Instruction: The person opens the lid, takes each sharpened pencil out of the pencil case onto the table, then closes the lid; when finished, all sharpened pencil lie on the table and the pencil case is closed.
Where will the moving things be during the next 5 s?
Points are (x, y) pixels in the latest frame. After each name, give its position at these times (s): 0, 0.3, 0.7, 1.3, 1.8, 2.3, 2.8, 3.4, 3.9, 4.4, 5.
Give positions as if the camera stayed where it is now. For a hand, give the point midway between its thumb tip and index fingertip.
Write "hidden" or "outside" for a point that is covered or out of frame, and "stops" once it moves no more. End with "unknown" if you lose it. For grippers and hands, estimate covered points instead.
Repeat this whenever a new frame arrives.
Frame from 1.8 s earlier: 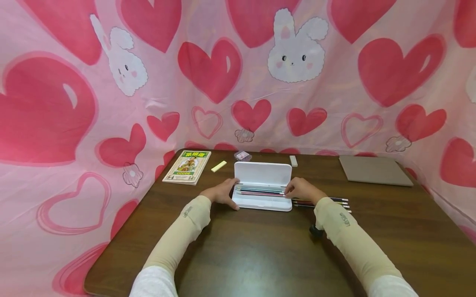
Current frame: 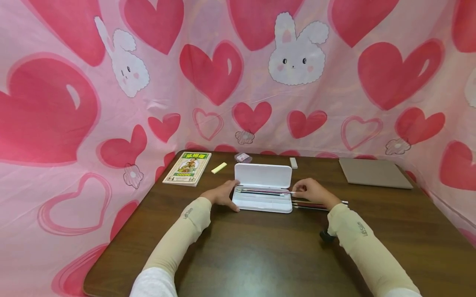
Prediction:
red striped pencil: (271, 191) (289, 190) (307, 195) (324, 209) (326, 213) (325, 214) (322, 214) stops
right hand: (295, 196) (313, 195) (332, 202) (351, 216) (356, 221) (354, 222) (352, 217) (306, 195) (285, 196) (283, 200) (283, 200)

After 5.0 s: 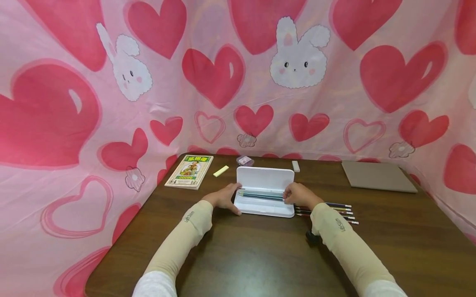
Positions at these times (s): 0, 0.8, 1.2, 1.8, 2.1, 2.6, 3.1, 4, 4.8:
dark blue pencil: (265, 197) (268, 196) (279, 196) (307, 198) (318, 204) (326, 219) (325, 220) (321, 215) (321, 215)
right hand: (285, 203) (289, 200) (303, 199) (333, 205) (346, 212) (357, 227) (356, 229) (337, 206) (288, 199)

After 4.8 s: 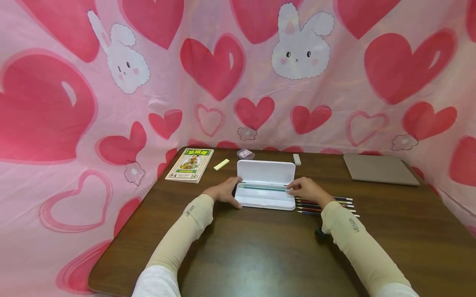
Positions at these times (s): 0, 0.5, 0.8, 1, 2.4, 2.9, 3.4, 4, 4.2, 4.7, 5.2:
teal pencil: (266, 188) (266, 189) (266, 189) (266, 191) (318, 197) (328, 212) (330, 219) (329, 218) (328, 217) (325, 214) (325, 214)
right hand: (289, 193) (288, 195) (290, 196) (290, 196) (347, 205) (358, 219) (361, 225) (360, 227) (360, 223) (324, 199) (290, 197)

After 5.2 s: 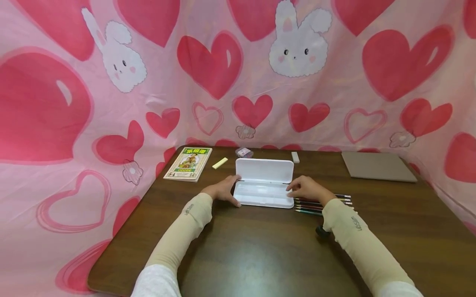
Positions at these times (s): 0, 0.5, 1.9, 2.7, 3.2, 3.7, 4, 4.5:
teal pencil: hidden hidden (267, 189) (290, 187) (312, 199) (325, 210) (325, 213) (325, 217)
right hand: (288, 195) (286, 199) (289, 193) (318, 195) (342, 206) (354, 217) (357, 223) (356, 225)

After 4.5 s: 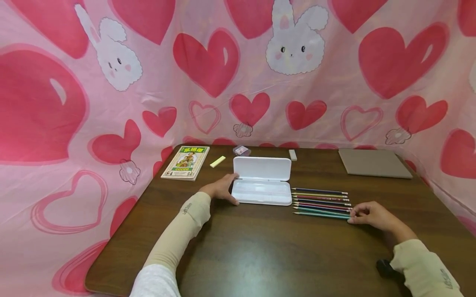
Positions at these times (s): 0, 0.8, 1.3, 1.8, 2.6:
white pencil case: (262, 181) (262, 181) (262, 181) (262, 183) (262, 192)
right hand: (354, 222) (339, 194) (292, 165) (290, 162) (292, 181)

